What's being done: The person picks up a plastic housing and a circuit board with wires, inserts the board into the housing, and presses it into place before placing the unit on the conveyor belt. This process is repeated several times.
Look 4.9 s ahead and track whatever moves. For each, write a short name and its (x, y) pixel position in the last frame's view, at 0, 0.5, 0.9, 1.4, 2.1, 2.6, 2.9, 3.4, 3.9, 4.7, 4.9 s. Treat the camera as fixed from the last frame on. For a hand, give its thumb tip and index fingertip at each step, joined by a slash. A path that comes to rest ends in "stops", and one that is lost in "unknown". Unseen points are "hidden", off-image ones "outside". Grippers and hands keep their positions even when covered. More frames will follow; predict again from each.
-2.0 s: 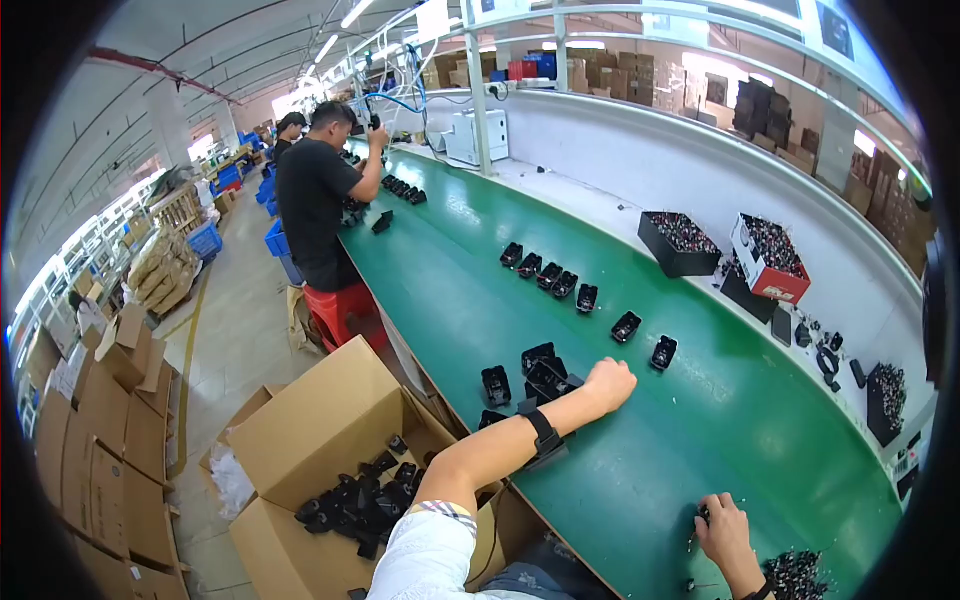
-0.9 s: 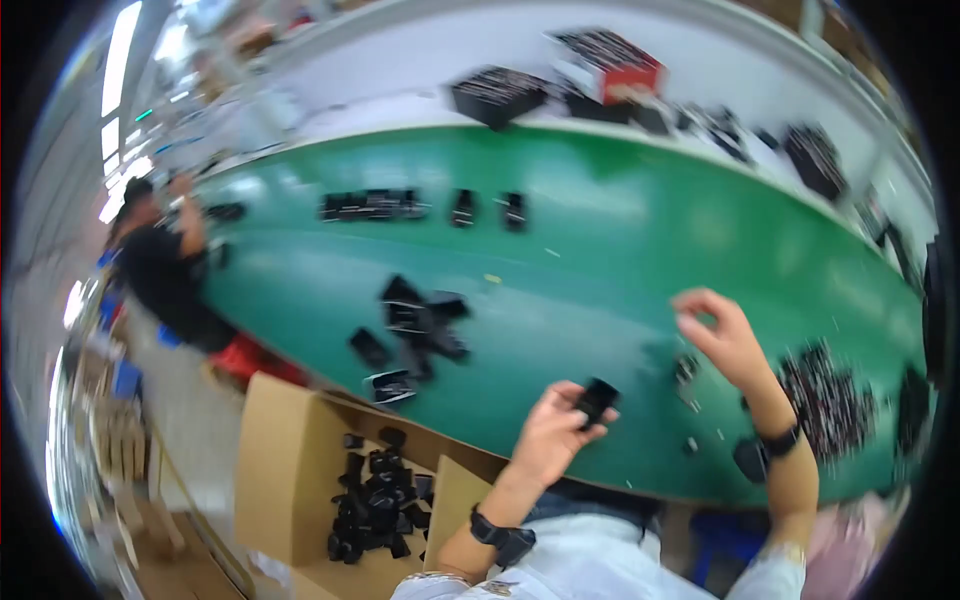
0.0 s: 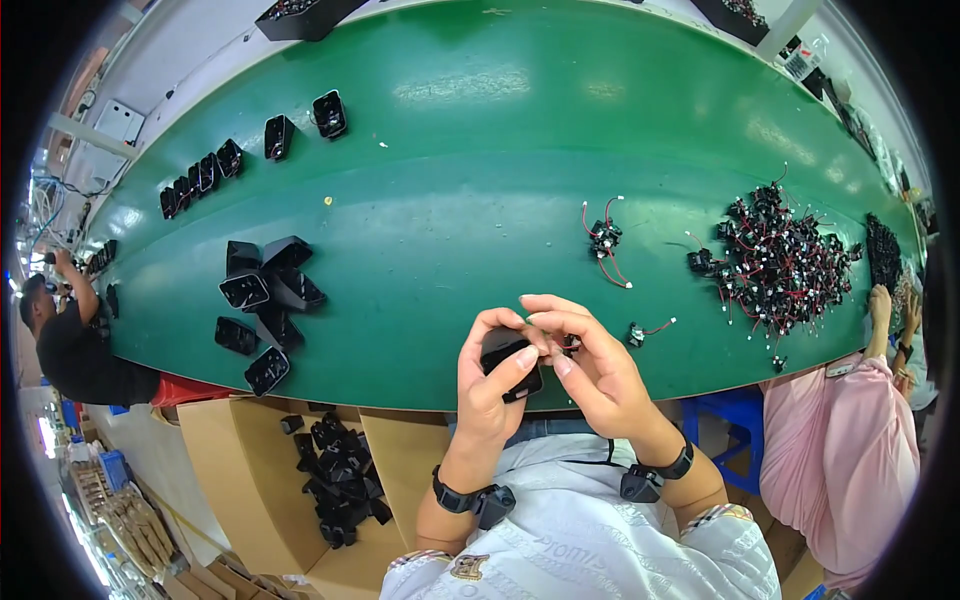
black plastic housing: (511, 371) (496, 363) (520, 377) (515, 373) (538, 375) (525, 370) (528, 371) (528, 377) (533, 388) (527, 372) (530, 372)
small circuit board with red wires: (570, 345) (573, 347) (572, 347) (572, 355) (568, 364) (536, 389) (541, 391) (540, 398) (550, 415) (539, 401) (534, 398)
left hand: (525, 352)/(514, 322) (511, 348)/(499, 323) (551, 376)/(531, 351) (548, 379)/(532, 349) (497, 343)/(537, 316) (500, 376)/(515, 321) (505, 372)/(521, 327) (519, 378)/(525, 330) (522, 424)/(530, 352) (494, 390)/(516, 329) (499, 386)/(519, 329)
right hand: (560, 364)/(537, 322) (583, 362)/(556, 311) (572, 356)/(568, 297) (568, 364)/(547, 316) (575, 363)/(579, 352) (541, 395)/(553, 384) (557, 395)/(559, 390) (562, 406)/(561, 395) (574, 428)/(572, 416) (556, 409)/(555, 404) (566, 405)/(552, 400)

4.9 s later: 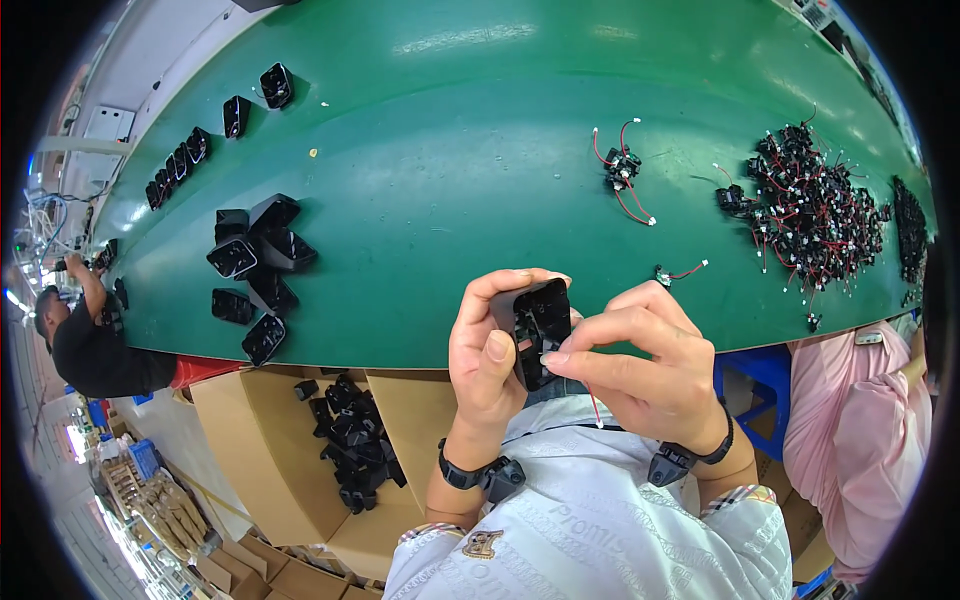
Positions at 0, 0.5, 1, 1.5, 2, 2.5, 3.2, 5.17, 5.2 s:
black plastic housing: (537, 325) (544, 319) (540, 307) (538, 313) (536, 310) (535, 306) (554, 295) outside outside
black plastic housing: (264, 339) (264, 339) (264, 339) (264, 339) (264, 339) (264, 339) (264, 339) (485, 293) (482, 289)
small circuit board with red wires: (543, 357) (547, 356) (537, 338) (554, 334) (537, 329) (540, 330) hidden (474, 9) (474, 9)
left hand: (498, 344)/(524, 274) (522, 319)/(536, 268) (515, 319)/(527, 259) (520, 311)/(524, 256) (503, 323)/(516, 255) (499, 307)/(517, 250) (555, 262)/(549, 241) (507, 317)/(492, 253) (505, 316)/(487, 251)
right hand: (582, 364)/(563, 361) (582, 359)/(559, 346) (557, 345)/(556, 325) (595, 359)/(575, 337) (559, 335)/(567, 318) (563, 328)/(566, 317) (577, 360)/(576, 319) (634, 175)/(600, 121) (641, 171)/(606, 109)

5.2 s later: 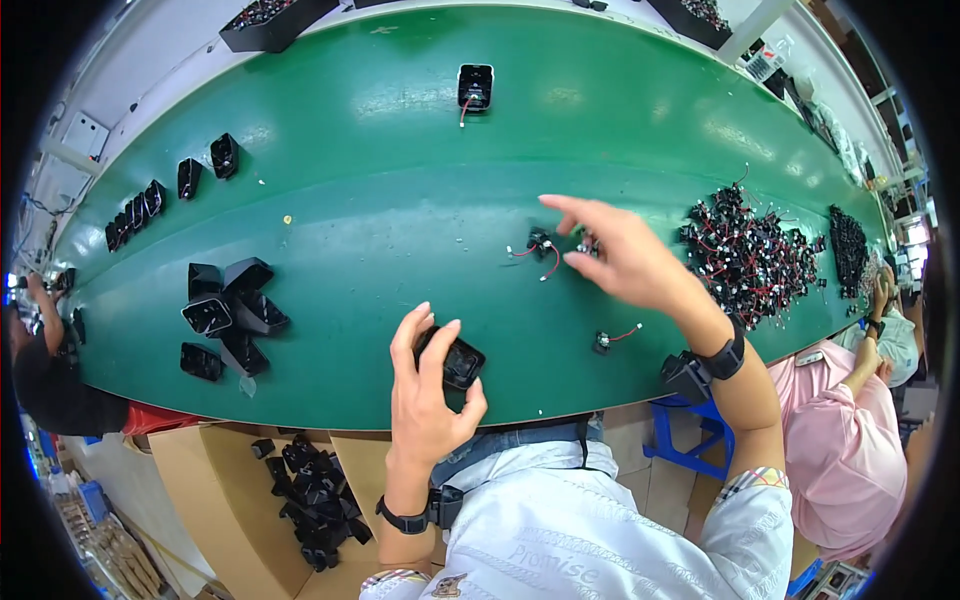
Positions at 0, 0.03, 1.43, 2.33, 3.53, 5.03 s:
black plastic housing: (453, 360) (450, 357) (477, 347) (477, 347) (477, 347) (511, 417)
small circuit board with red wires: (590, 244) (594, 230) hidden (498, 383) (509, 391) (523, 422)
left hand: (468, 380)/(457, 325) (466, 379)/(453, 323) (483, 371)/(467, 351) (500, 393)/(483, 377) (478, 392)/(484, 377) (531, 450)/(508, 368)
right hand: (579, 252)/(552, 206) (585, 248)/(558, 194) (504, 381)/(472, 351) (509, 393)/(512, 379) (519, 400)/(519, 392) (557, 435)/(551, 427)

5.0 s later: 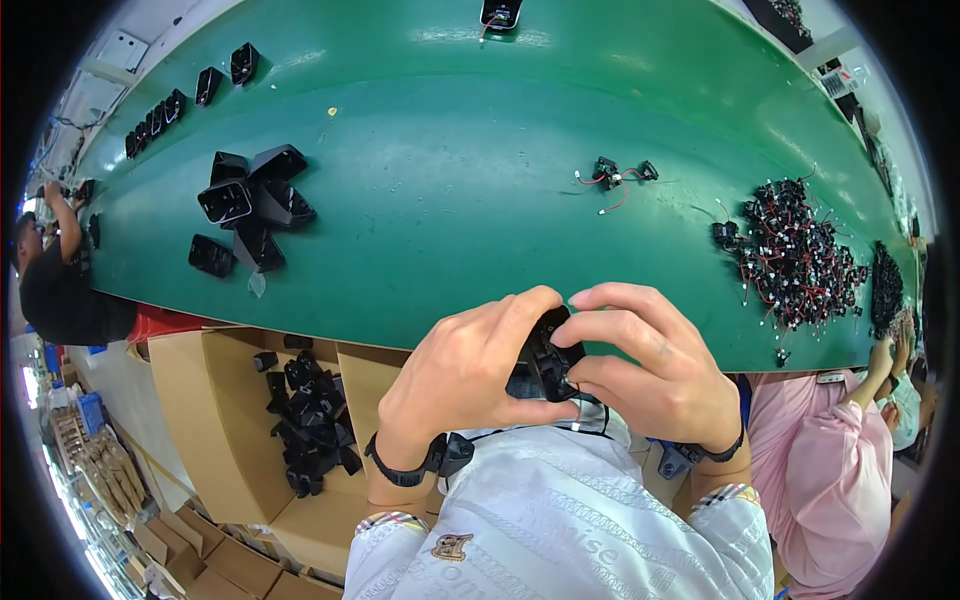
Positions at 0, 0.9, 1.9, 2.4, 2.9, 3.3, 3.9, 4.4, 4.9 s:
black plastic housing: (552, 354) (561, 327) (550, 8) (548, 5) (539, 23) (405, 293) (486, 311) (561, 330) (520, 278)
small circuit board with red wires: (561, 364) (566, 336) hidden hidden hidden (398, 321) hidden hidden hidden
left hand: (560, 400)/(555, 299) (580, 387)/(553, 280) (302, 279)/(283, 263) (276, 269)/(243, 255) (288, 264)/(242, 256) (337, 261)/(455, 195) (481, 288)/(509, 216) (632, 328)/(584, 252) (590, 321)/(566, 197)
right hand: (594, 387)/(593, 375) (588, 362)/(579, 340) (559, 40)/(569, 23) (613, 5)/outside (603, 30)/(543, 24) (484, 349)/(453, 316) (548, 322)/(553, 313) (650, 378)/(611, 302) (583, 360)/(583, 283)

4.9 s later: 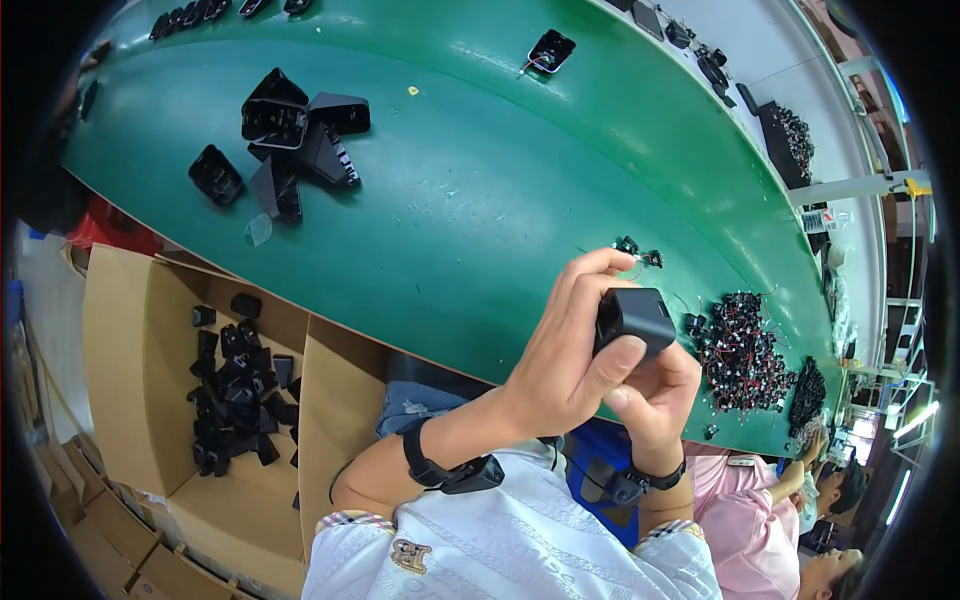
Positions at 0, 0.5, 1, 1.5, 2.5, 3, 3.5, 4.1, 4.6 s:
black plastic housing: (634, 322) (630, 99) (657, 99) stops
black plastic housing: (278, 187) (278, 187) (278, 187) (475, 315) (602, 358) (588, 368) (575, 362) (577, 372) (548, 375)
small circuit board with red wires: (653, 258) (653, 258) (653, 258) (651, 271) (620, 372) (604, 371) (610, 375) (578, 383) (588, 394)
left hand: (646, 365)/(631, 267) (335, 216)/(321, 188) (309, 209)/(275, 160) (388, 277)/(464, 270) (563, 307)/(594, 312) (560, 316)/(588, 331) (553, 312)/(579, 321) (550, 367)/(580, 331) (499, 337)/(559, 362)
right hand: (611, 396)/(617, 336) (604, 105)/(625, 120) (645, 126)/(658, 116) (649, 279)/(654, 252) (610, 386)/(625, 372) (603, 375)/(620, 370) (603, 384)/(615, 376) (578, 388)/(596, 381) (588, 406)/(613, 409)

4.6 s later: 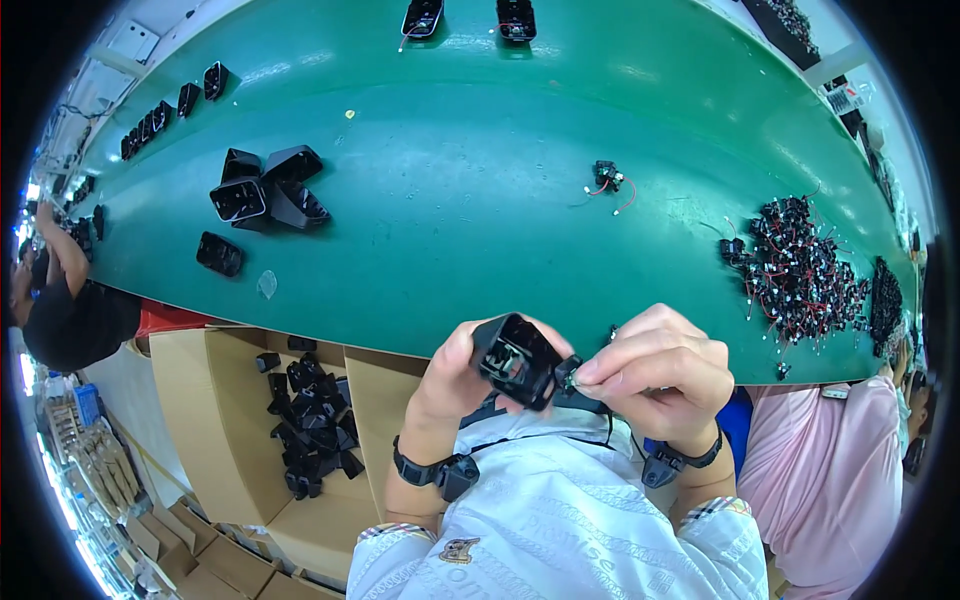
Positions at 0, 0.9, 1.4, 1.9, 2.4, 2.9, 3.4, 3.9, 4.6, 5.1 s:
black plastic housing: (516, 360) (539, 350) (551, 346) (544, 329) (591, 309) (558, 274) (512, 302) (564, 279) (498, 191) (549, 9)
small circuit board with red wires: (569, 374) (547, 374) (549, 380) hidden hidden hidden hidden hidden hidden hidden
left hand: (454, 331)/(561, 335) (464, 289)/(547, 315) (497, 298)/(552, 328) (474, 276)/(548, 289) (551, 265)/(571, 339) (529, 246)/(574, 275) (475, 284)/(530, 245) (548, 241)/(533, 263) (458, 170)/(469, 139) (305, 226)/(275, 222)
right hand: (583, 383)/(606, 385) (560, 377)/(582, 384) (559, 371)/(574, 382) (543, 374)/(540, 350) (633, 344)/(622, 287) (568, 328)/(586, 273) (549, 349)/(534, 340) (594, 328)/(595, 259) (510, 247)/(514, 204) (555, 42)/(560, 23)

